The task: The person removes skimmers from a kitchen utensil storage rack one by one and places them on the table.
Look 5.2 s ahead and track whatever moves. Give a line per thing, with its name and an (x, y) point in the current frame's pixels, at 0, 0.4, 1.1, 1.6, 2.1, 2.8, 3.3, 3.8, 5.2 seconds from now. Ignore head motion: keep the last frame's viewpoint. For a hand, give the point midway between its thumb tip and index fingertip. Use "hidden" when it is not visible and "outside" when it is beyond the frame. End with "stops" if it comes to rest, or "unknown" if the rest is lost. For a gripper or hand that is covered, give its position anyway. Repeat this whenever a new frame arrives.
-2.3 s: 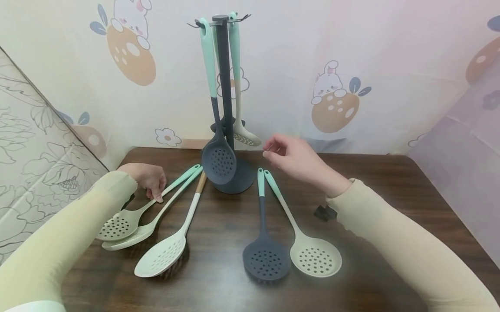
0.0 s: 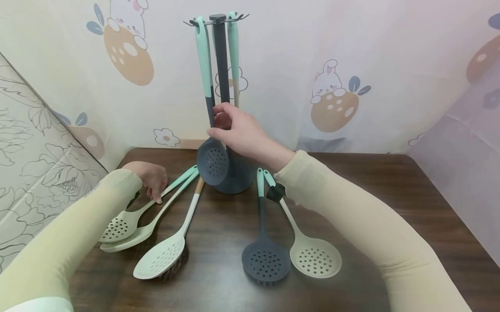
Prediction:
dark gray skimmer with mint handle: (212, 127) (215, 132) (217, 138) (217, 137) (216, 137) (219, 137) (219, 133) (223, 139) (253, 156)
right hand: (217, 120) (218, 120) (216, 121) (216, 117) (216, 116) (219, 118) (220, 116) (221, 120) (248, 144)

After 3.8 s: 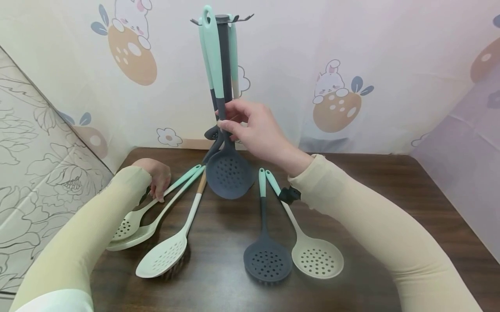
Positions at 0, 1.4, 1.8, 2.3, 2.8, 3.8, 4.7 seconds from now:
dark gray skimmer with mint handle: (226, 139) (255, 155) (275, 164) (290, 172) (298, 182) (325, 194) (339, 210)
right hand: (224, 120) (250, 144) (270, 155) (286, 167) (296, 176) (325, 190) (337, 206)

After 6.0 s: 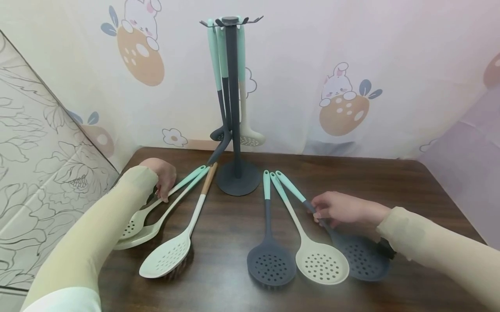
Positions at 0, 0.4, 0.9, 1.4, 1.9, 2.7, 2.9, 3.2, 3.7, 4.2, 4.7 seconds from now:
left hand: (168, 200) (169, 200) (169, 200) (169, 200) (169, 200) (169, 199) (170, 199) (170, 198) (178, 195) (189, 173) (203, 152)

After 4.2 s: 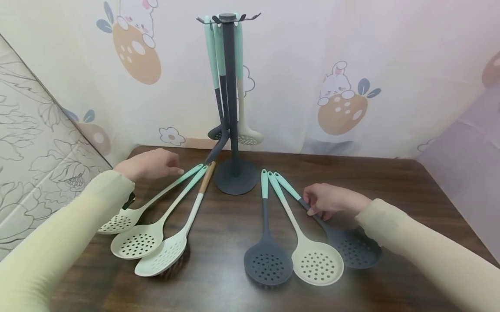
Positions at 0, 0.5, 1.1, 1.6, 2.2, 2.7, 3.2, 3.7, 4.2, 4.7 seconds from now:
dark gray skimmer with mint handle: (221, 118) (221, 118) (221, 118) (221, 118) (221, 118) (221, 118) (219, 116) (217, 113) (210, 112) (200, 117)
left hand: (186, 172) (200, 151) (208, 140) (220, 132) (227, 125) (231, 123) (230, 123) (228, 118) (221, 117) (210, 119)

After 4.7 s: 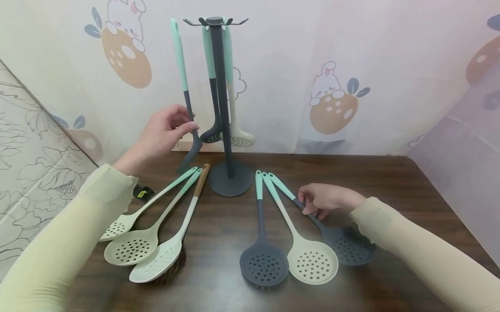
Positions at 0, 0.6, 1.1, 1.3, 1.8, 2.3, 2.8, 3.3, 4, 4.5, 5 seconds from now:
dark gray skimmer with mint handle: (192, 120) (171, 132) (162, 149) (160, 155) (153, 169) (152, 179) (153, 185) (152, 188) (150, 190) stops
left hand: (202, 122) (180, 132) (171, 153) (167, 162) (161, 175) (157, 187) (156, 192) (153, 197) (151, 199) stops

